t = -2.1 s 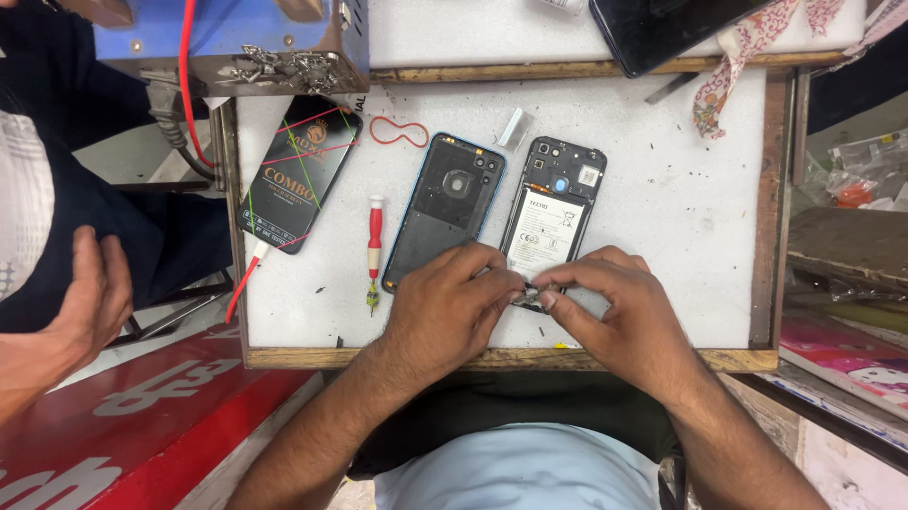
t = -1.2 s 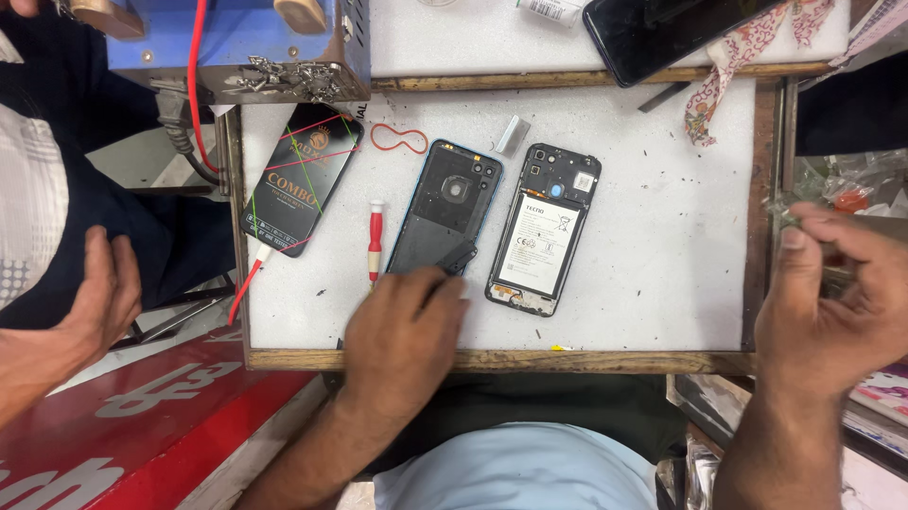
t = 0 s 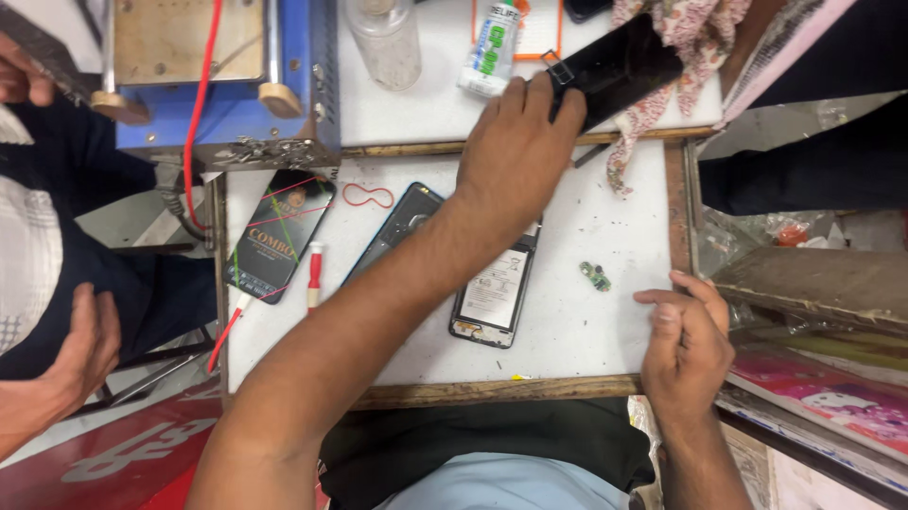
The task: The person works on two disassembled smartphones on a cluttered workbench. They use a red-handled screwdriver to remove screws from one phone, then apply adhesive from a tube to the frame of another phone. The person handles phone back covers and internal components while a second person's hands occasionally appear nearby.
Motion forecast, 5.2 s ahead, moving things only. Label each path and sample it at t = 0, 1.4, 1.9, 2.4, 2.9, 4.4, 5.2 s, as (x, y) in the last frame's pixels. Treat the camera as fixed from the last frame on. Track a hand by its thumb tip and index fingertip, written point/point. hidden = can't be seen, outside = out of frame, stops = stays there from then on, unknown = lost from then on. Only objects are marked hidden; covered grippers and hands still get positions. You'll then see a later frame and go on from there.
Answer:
opened Tecno phone with white battery: (498, 276) (418, 241) stops
black Realme phone body: (614, 74) (603, 75) (613, 98) (528, 331) (560, 352) (533, 318) (528, 323)
purple Realme back cover: hidden hidden (619, 99) (532, 328) (560, 355) (533, 315) (527, 321)
left hand: (552, 150)/(570, 82) (503, 259)/(494, 199) (548, 166)/(541, 148) (474, 373)/(472, 351) (510, 377)/(509, 354) (503, 342)/(507, 314) (475, 351)/(474, 299)
right hand: (661, 299)/(653, 316) (600, 316)/(611, 297) (627, 323)/(601, 301) (579, 316)/(556, 294) (597, 343)/(595, 332) (566, 358)/(548, 280) (570, 362)/(546, 281)

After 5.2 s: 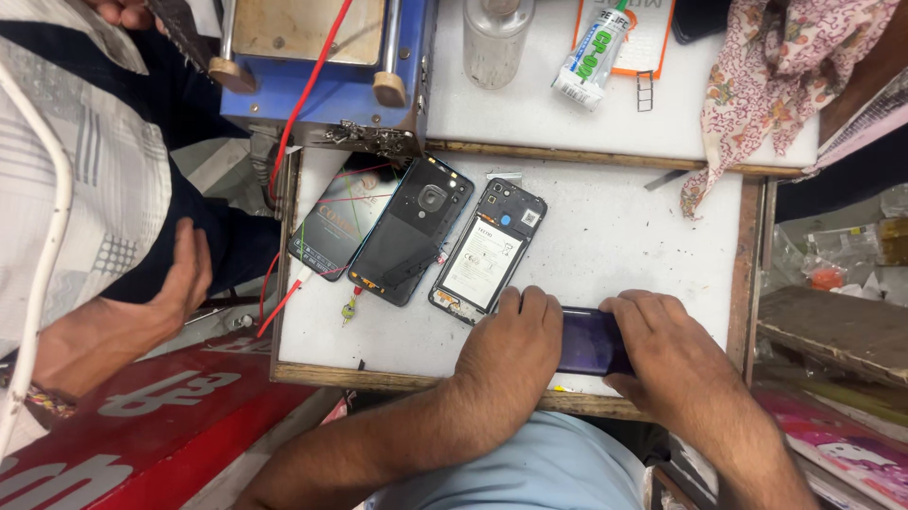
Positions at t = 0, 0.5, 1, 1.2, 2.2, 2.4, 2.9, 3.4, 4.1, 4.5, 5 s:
black Realme phone body: (579, 343) (580, 341) (583, 347) (583, 343) (593, 340) (590, 344) (598, 338) stops
purple Realme back cover: (579, 340) (581, 338) (585, 344) (585, 340) (636, 275) (637, 269) (641, 280) (661, 257) (657, 266) (664, 262) (664, 262)
white and green adhesive tube: (593, 57) (593, 57) (593, 57) (593, 57) (593, 57) (593, 57) (593, 57) (593, 57) (593, 57) (647, 58) (547, 355)
left hand: (522, 361)/(529, 309) (526, 349)/(532, 306) (523, 355)/(549, 303) (531, 366)/(545, 334) (528, 407)/(551, 381) (543, 404)/(540, 395) (544, 397)/(549, 388) (385, 230)/(392, 216) (351, 279)/(340, 259) (626, 105)/(614, 75) (486, 280)/(485, 244)
right hand: (615, 388)/(604, 304) (608, 384)/(601, 302) (614, 392)/(610, 333) (642, 386)/(612, 335) (683, 305)/(660, 273) (682, 301)/(658, 266) (674, 310)/(661, 264) (705, 302)/(677, 252) (714, 296)/(715, 309) (767, 328)/(766, 330) (639, 375)/(632, 362)

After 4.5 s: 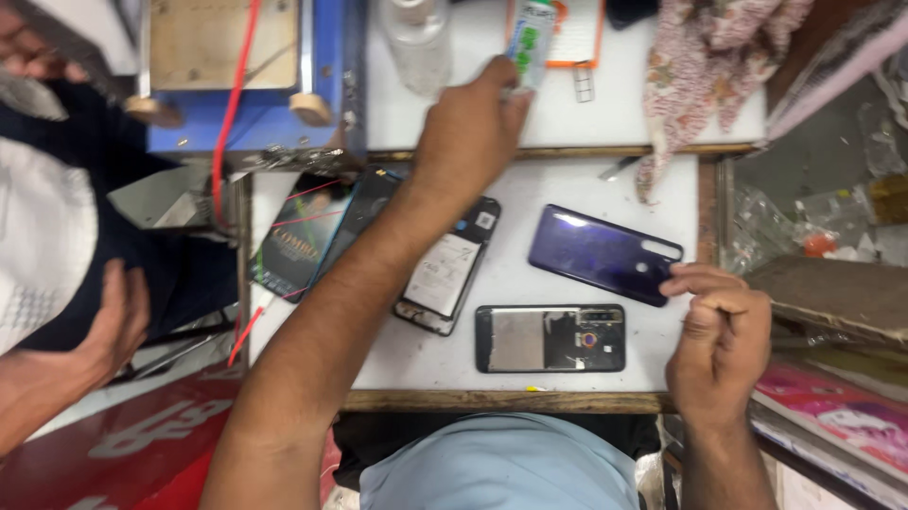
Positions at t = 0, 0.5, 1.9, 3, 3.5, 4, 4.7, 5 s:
white and green adhesive tube: (529, 45) (464, 370) (357, 408) (450, 375) (458, 366) (465, 362) (460, 346) (458, 338)
left hand: (532, 94)/(516, 64) (409, 293)/(401, 258) (332, 353)/(354, 352) (420, 385)/(434, 368) (422, 377)/(436, 364) (420, 368)/(437, 357) (407, 353)/(431, 338) (411, 346)/(432, 330)
right hand: (694, 300)/(699, 300) (589, 362)/(582, 350) (647, 338)/(635, 320) (629, 326)/(622, 315) (625, 328)/(627, 324) (671, 336)/(661, 349) (633, 330)/(646, 347) (625, 334)/(642, 368)

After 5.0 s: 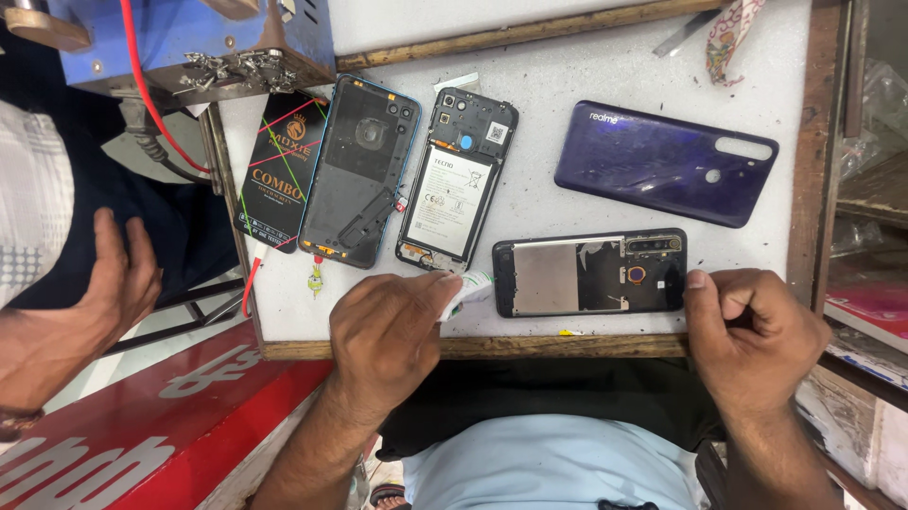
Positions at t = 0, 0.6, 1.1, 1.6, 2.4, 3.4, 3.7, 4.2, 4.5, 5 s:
white and green adhesive tube: (465, 290) (469, 269) (472, 251) (493, 249) (544, 236) (635, 225) (648, 222) (683, 221) (701, 226) (712, 252)
left hand: (431, 293)/(453, 276) (429, 274)/(452, 256) (429, 253)/(452, 234) (450, 249)/(477, 230) (507, 235)/(532, 216) (602, 217)/(628, 204) (611, 212)/(642, 201) (645, 213)/(678, 199) (662, 216)/(695, 202) (676, 244)/(702, 228)
right hand: (705, 277)/(725, 320) (709, 271)/(729, 314) (712, 271)/(732, 297) (740, 273)/(766, 274) (768, 276)/(798, 283) (817, 286)/(815, 290) (816, 285)/(807, 280) (832, 287)/(800, 279) (827, 285)/(802, 277) (817, 283)/(811, 277)

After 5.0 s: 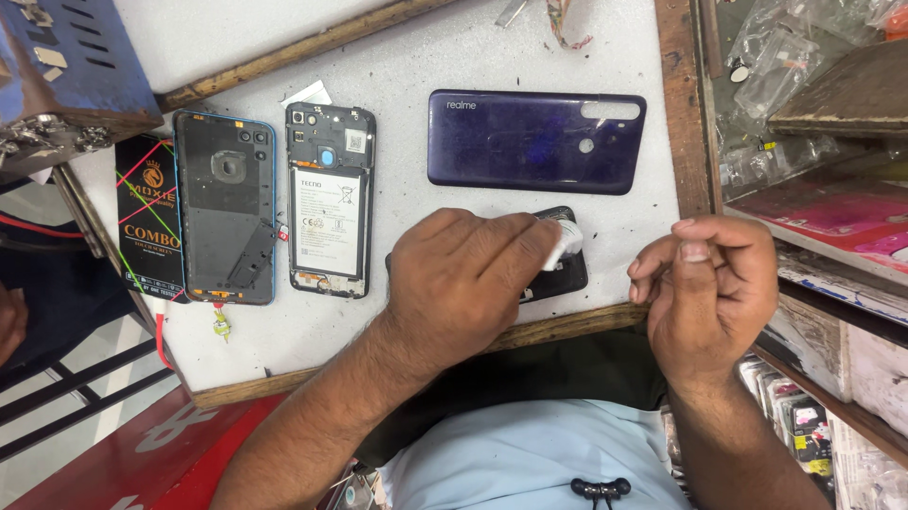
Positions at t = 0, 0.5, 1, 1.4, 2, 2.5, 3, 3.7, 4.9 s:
white and green adhesive tube: (563, 241) (566, 267) (569, 297) (553, 307) (513, 317) (475, 326) (431, 335) (375, 347) (343, 316)
left hand: (531, 238)/(546, 220) (544, 266)/(555, 251) (548, 298)/(557, 275) (540, 312)/(546, 290) (491, 319)/(502, 301) (461, 324)/(462, 311) (417, 335)/(417, 324) (350, 350)/(355, 336) (315, 322)/(319, 306)
right hand: (694, 242)/(688, 237) (690, 241)/(690, 234) (687, 241)/(688, 234) (687, 241)/(689, 235) (684, 239)/(689, 233) (678, 235)/(683, 233) (678, 232)/(683, 228) (699, 243)/(691, 226) (715, 251)/(688, 276)

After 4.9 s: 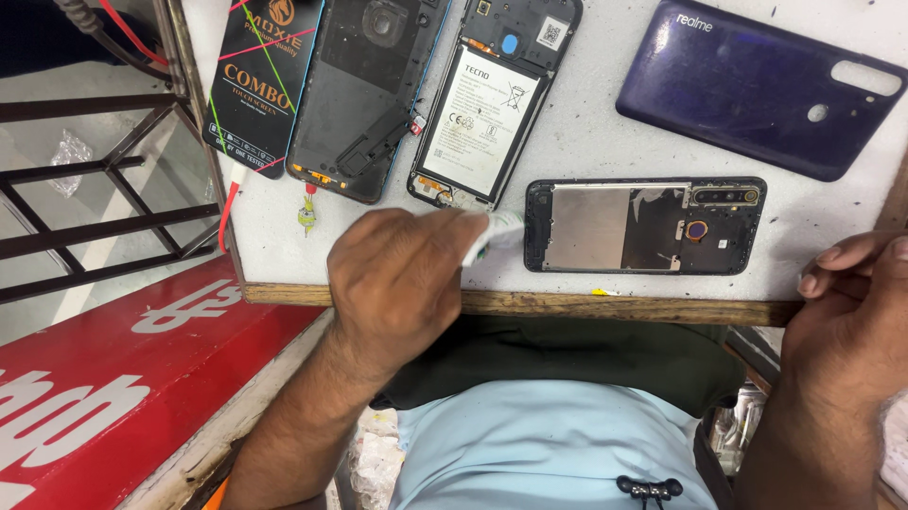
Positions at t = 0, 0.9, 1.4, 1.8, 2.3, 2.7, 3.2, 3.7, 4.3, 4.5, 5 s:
purple Realme back cover: (758, 89) (758, 89) (758, 89) (758, 89) (758, 89) (758, 89) (758, 89) (758, 89) (758, 89) (778, 109) (821, 137)
white and green adhesive tube: (492, 234) (512, 197) (558, 194) (643, 182) (735, 180) (802, 192) (797, 224) (816, 115) outside stops
left hand: (451, 233)/(476, 214) (466, 196)/(496, 172) (520, 190)/(548, 166) (598, 177)/(642, 154) (688, 169)/(741, 146) (754, 189)/(812, 163) (756, 221)/(801, 198) (806, 112)/(820, 69) (688, 62)/outside (714, 103)/(805, 53) (680, 244)/(772, 105)
right hand: (890, 274)/(839, 293) (893, 262)/(885, 247) (903, 240)/(905, 237) outside outside outside outside outside outside outside outside

